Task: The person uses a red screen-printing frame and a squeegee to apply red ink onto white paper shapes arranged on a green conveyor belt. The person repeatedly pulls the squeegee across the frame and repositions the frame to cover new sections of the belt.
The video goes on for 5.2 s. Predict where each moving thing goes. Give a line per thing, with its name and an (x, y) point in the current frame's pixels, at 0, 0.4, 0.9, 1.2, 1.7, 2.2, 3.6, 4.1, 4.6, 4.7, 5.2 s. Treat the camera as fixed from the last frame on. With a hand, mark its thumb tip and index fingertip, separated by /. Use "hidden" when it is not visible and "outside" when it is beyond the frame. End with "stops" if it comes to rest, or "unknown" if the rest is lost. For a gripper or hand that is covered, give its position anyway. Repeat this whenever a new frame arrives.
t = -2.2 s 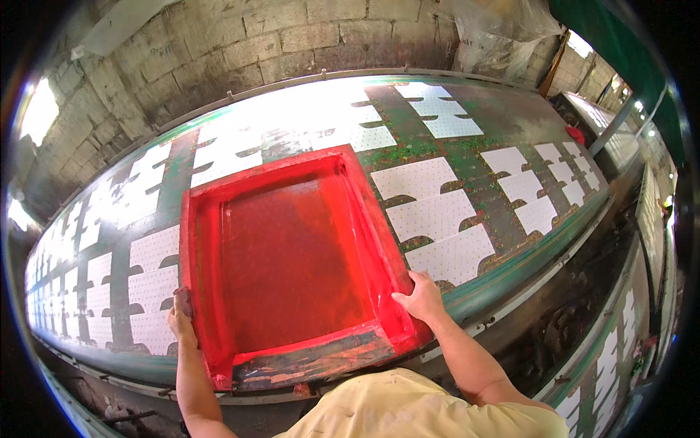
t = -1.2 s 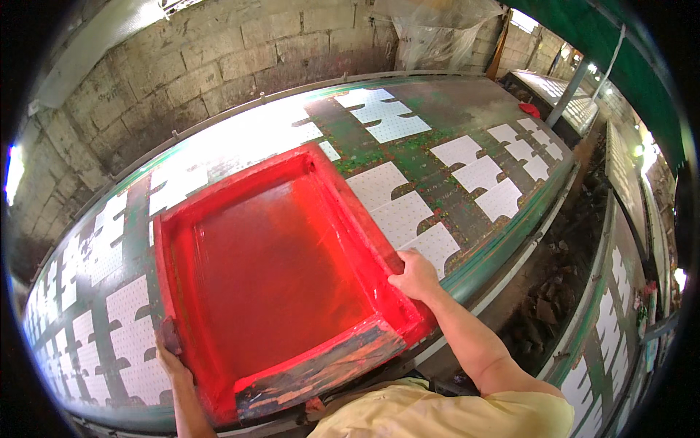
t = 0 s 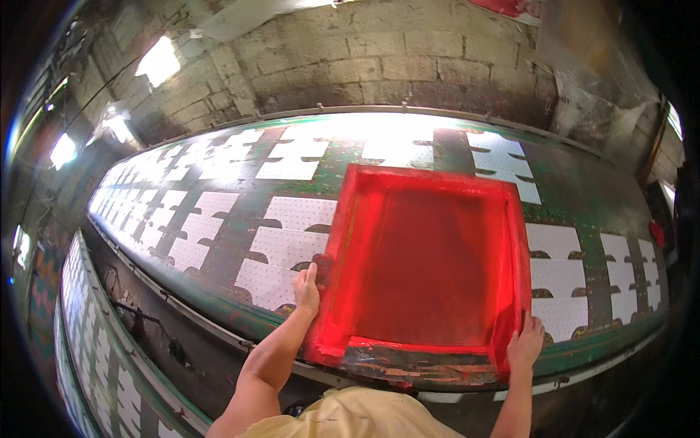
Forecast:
ink-stained squeegee: (419, 366) (430, 361) (441, 357) (426, 355) (439, 272) (440, 207) (439, 290) (426, 355) (424, 365) stops
left hand: (311, 263)/(320, 274) (327, 265)/(330, 279) (339, 268)/(327, 262) (339, 270)/(326, 262) (326, 272)/(319, 266) (314, 277)/(310, 273) (319, 265)/(316, 264) (322, 260)/(317, 258) (312, 257)/(312, 266) (311, 258)/(309, 268) (307, 262)/(307, 278)
right hand: (511, 335)/(524, 316) (446, 376)/(438, 362) (439, 365)/(429, 353) (429, 364)/(416, 350) (439, 275)/(429, 264) (444, 208)/(434, 201) (437, 297)/(432, 293) (421, 360)/(417, 349) (440, 371)/(446, 352) (473, 354)/(481, 337) (506, 336)/(523, 322)

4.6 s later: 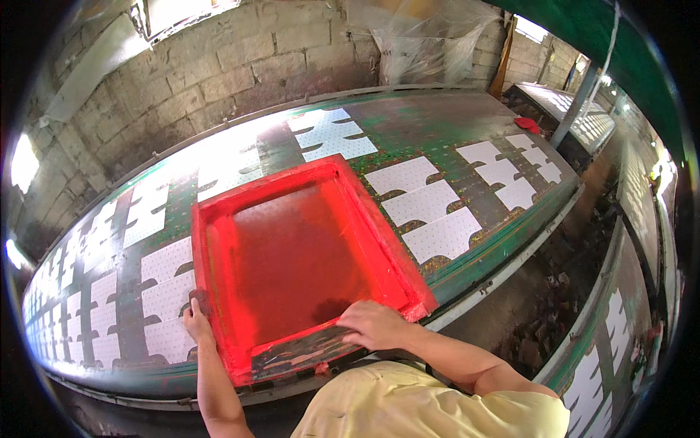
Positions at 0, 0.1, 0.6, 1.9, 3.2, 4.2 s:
red screen-printing frame: (301, 261) (300, 264) (300, 266) (391, 218) (420, 213) (419, 215)
ink-stained squeegee: (326, 343) (328, 342) (328, 342) (328, 342) (473, 257) (434, 218)
left hand: (192, 297)/(198, 306) (192, 299)/(197, 308) (191, 304)/(199, 318) (274, 269)/(280, 263) (341, 246)/(335, 262) (347, 251)/(338, 253)
right hand: (348, 341)/(343, 322) (370, 311)/(368, 292) (400, 279)/(412, 259) (474, 228)/(475, 217) (476, 264)/(464, 258) (434, 224)/(421, 219)

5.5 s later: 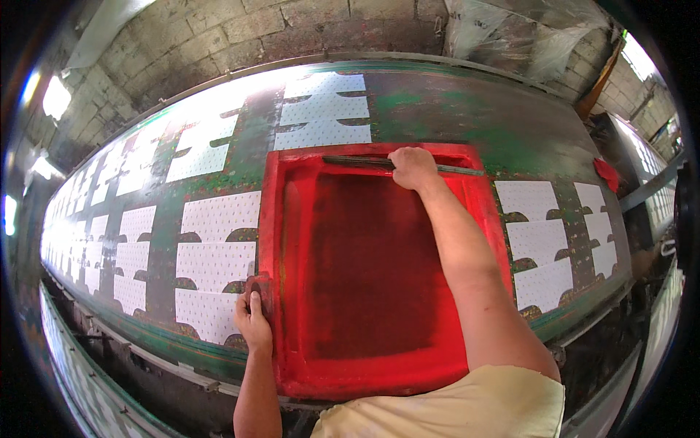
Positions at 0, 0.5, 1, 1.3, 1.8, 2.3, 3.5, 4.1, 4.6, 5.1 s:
red screen-printing frame: (377, 266) (380, 273) (389, 276) (391, 265) (379, 250) (397, 265) (499, 244) (538, 245) (521, 245) (536, 253)
ink-stained squeegee: (405, 165) (405, 241) (406, 349) (399, 365) (406, 375) (406, 375) (406, 375) (406, 375) (527, 329) (555, 312)
left hand: (253, 293)/(258, 296) (259, 279)/(261, 280) (268, 272)/(265, 269) (263, 271)/(256, 267) (245, 270)/(240, 274) (240, 273)/(249, 271) (342, 270)/(354, 256) (432, 274)/(430, 259) (437, 268)/(432, 271) (462, 265)/(439, 264)
right hand: (401, 169)/(396, 166) (403, 250)/(397, 245) (402, 355)/(394, 345) (381, 381)/(387, 355) (462, 355)/(471, 336) (482, 308)/(499, 290) (557, 276)/(562, 260) (579, 272)/(583, 256) (558, 336)/(557, 325) (555, 315)/(545, 310)

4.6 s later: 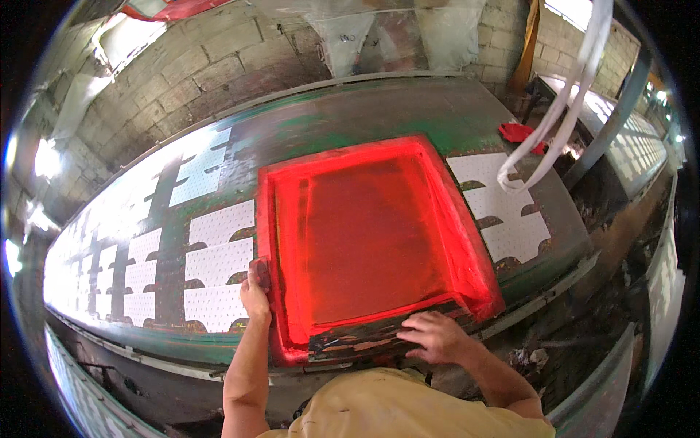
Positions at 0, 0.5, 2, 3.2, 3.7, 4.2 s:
ink-stained squeegee: (388, 334) (396, 313) (363, 167) (385, 251) (392, 322) (380, 328)
left hand: (249, 269)/(262, 274) (270, 265)/(260, 267) (257, 283)/(251, 284) (261, 268)/(254, 270) (264, 263)/(254, 262) (251, 262)/(252, 270)
right hand: (412, 344)/(404, 330) (400, 318)/(384, 311) (364, 169)/(351, 162) (384, 257)/(377, 256) (383, 340)/(380, 320) (418, 332)/(419, 313)

